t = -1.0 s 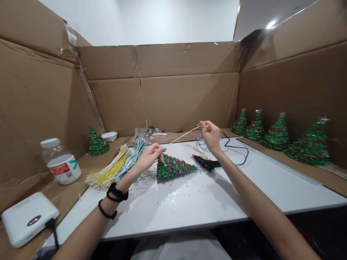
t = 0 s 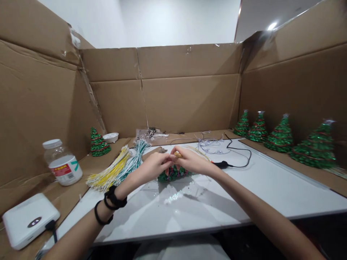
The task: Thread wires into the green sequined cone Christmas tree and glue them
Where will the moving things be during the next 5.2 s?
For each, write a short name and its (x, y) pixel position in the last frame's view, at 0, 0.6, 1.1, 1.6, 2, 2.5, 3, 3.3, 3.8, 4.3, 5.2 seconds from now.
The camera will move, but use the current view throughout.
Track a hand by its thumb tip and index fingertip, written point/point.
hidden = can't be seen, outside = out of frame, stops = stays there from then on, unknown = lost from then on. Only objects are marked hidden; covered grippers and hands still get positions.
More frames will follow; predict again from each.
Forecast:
green sequined cone Christmas tree: (173, 173) (173, 170) (174, 166) (171, 166) (171, 166) (170, 167) (170, 168) stops
wooden-handled awl: (178, 155) (186, 159) (187, 157) (184, 162) (183, 164) (181, 165) (180, 167) (185, 167) (181, 170) (183, 170) (186, 151)
thin yellow and white wire: (196, 151) (199, 153) (201, 155) (203, 156) (201, 154) hidden hidden hidden hidden hidden (195, 180)
left hand: (174, 163)/(172, 171) (165, 167)/(156, 179) (171, 160)/(172, 167) (171, 158)/(173, 167) (172, 160)/(171, 169) (173, 161)/(172, 169) (172, 163)/(174, 167) (172, 163)/(175, 168) (172, 165)/(174, 170) (173, 169)/(174, 174) (173, 173)/(172, 178)
right hand: (173, 159)/(172, 162) (181, 163)/(182, 166) (185, 161)/(182, 163) (182, 165)/(182, 167) (183, 168)/(184, 169) (183, 168)/(183, 170) (185, 168)/(184, 170) (186, 169)/(187, 172) (185, 171)/(186, 173) (184, 169)/(185, 173) (176, 160)/(167, 159)

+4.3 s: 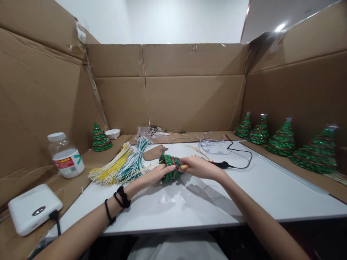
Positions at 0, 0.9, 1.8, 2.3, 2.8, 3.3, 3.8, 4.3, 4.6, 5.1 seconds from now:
wooden-handled awl: (184, 167) (187, 149) stops
thin yellow and white wire: hidden (195, 177) (188, 174) (182, 170) (182, 168) (182, 168) (178, 164) (177, 165) (153, 158) (160, 165)
left hand: (174, 165)/(175, 171) (174, 169)/(172, 174) (158, 170)/(160, 172) (163, 165)/(165, 170) unknown
right hand: (185, 166)/(186, 170) (177, 157)/(169, 156) (181, 153)/(174, 152) (187, 173)/(191, 181) (185, 168)/(187, 175) (184, 168)/(191, 177) (181, 166)/(188, 174) (180, 167)/(184, 175) (179, 165)/(182, 174) (180, 163)/(182, 172)

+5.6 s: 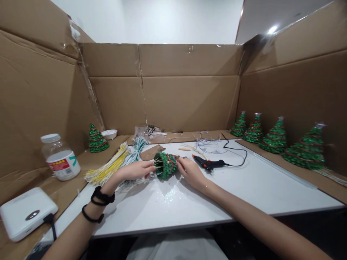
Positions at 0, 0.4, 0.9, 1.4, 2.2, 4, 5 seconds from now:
thin yellow and white wire: (157, 164) (142, 188) (149, 187) (155, 187) (153, 188) stops
black hot glue gun: (207, 163) (207, 163) (207, 163) (207, 163) (207, 163) (189, 156) (189, 159)
left hand: (156, 169)/(154, 176) (167, 163)/(167, 167) unknown
right hand: (177, 163)/(179, 169) (176, 155)/(176, 160) (174, 150)/(177, 151) (175, 151)/(176, 153) (175, 152)/(176, 155) (188, 161)/(195, 161) (188, 163)/(198, 163)

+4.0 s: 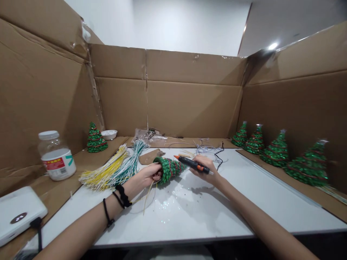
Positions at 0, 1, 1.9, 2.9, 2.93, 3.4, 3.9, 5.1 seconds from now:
thin yellow and white wire: (148, 196) (147, 196) hidden (141, 196) (141, 196) (143, 196) (141, 197) (139, 197)
black hot glue gun: (194, 165) (193, 168) (197, 157) (210, 173) stops
right hand: (189, 168)/(196, 169) (189, 171)/(199, 172) (194, 163)/(201, 163) (184, 159)/(182, 161) (180, 158)/(179, 161) (175, 158)/(176, 161) (172, 160)/(175, 164) (170, 160)/(166, 163)

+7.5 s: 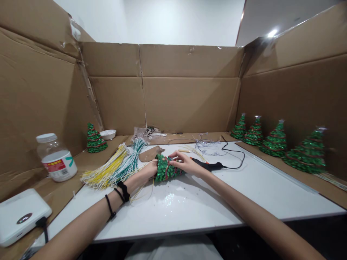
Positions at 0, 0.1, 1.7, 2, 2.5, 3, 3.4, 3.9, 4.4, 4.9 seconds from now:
green sequined cone Christmas tree: (166, 168) (166, 169) hidden (173, 173) (172, 170) (171, 170) (169, 169) stops
wooden-handled awl: (184, 150) (184, 150) (189, 141) (201, 154) (205, 155) (203, 157) (199, 157) (198, 158) (198, 161) (198, 163)
thin yellow and white wire: (141, 195) (141, 194) hidden (141, 202) (143, 201) (143, 202) (144, 202) stops
thin yellow and white wire: hidden hidden (175, 139) (179, 159) (180, 159) (180, 161) stops
right hand: (170, 162)/(169, 160) (171, 161)/(169, 160) (185, 142)/(183, 140) (186, 152)/(187, 160) (189, 150)/(194, 167) (187, 151)/(192, 170) (183, 150)/(189, 171) (182, 151)/(188, 170) (180, 154)/(185, 172) (181, 155)/(186, 172)

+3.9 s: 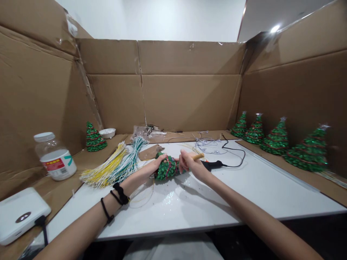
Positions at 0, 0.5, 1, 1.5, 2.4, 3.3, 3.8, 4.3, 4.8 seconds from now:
wooden-handled awl: (197, 157) (197, 160) (198, 162) (197, 163) (198, 165) (197, 165) (196, 168) (209, 164) (183, 162)
thin yellow and white wire: (143, 202) (144, 202) (144, 203) (143, 199) (140, 200) (141, 203) (141, 201) (138, 194) (140, 182)
thin yellow and white wire: (177, 160) (176, 160) (176, 159) (176, 158) (177, 158) (176, 158) (152, 161) (147, 156) (144, 153)
left hand: (168, 153)/(176, 162) (169, 156)/(175, 164) (168, 162)/(173, 165) (169, 158)/(173, 164) (169, 158)/(171, 163) (170, 162)/(174, 167) (169, 160)/(173, 165) (169, 159)/(161, 167) (164, 158)/(155, 167)
right hand: (181, 150)/(187, 169) (179, 152)/(184, 171) (180, 153)/(186, 171) (180, 155)/(185, 171) (180, 157)/(186, 172) (180, 158)/(185, 172) (179, 160)/(182, 173) (190, 153)/(192, 166) (174, 168)/(175, 162)

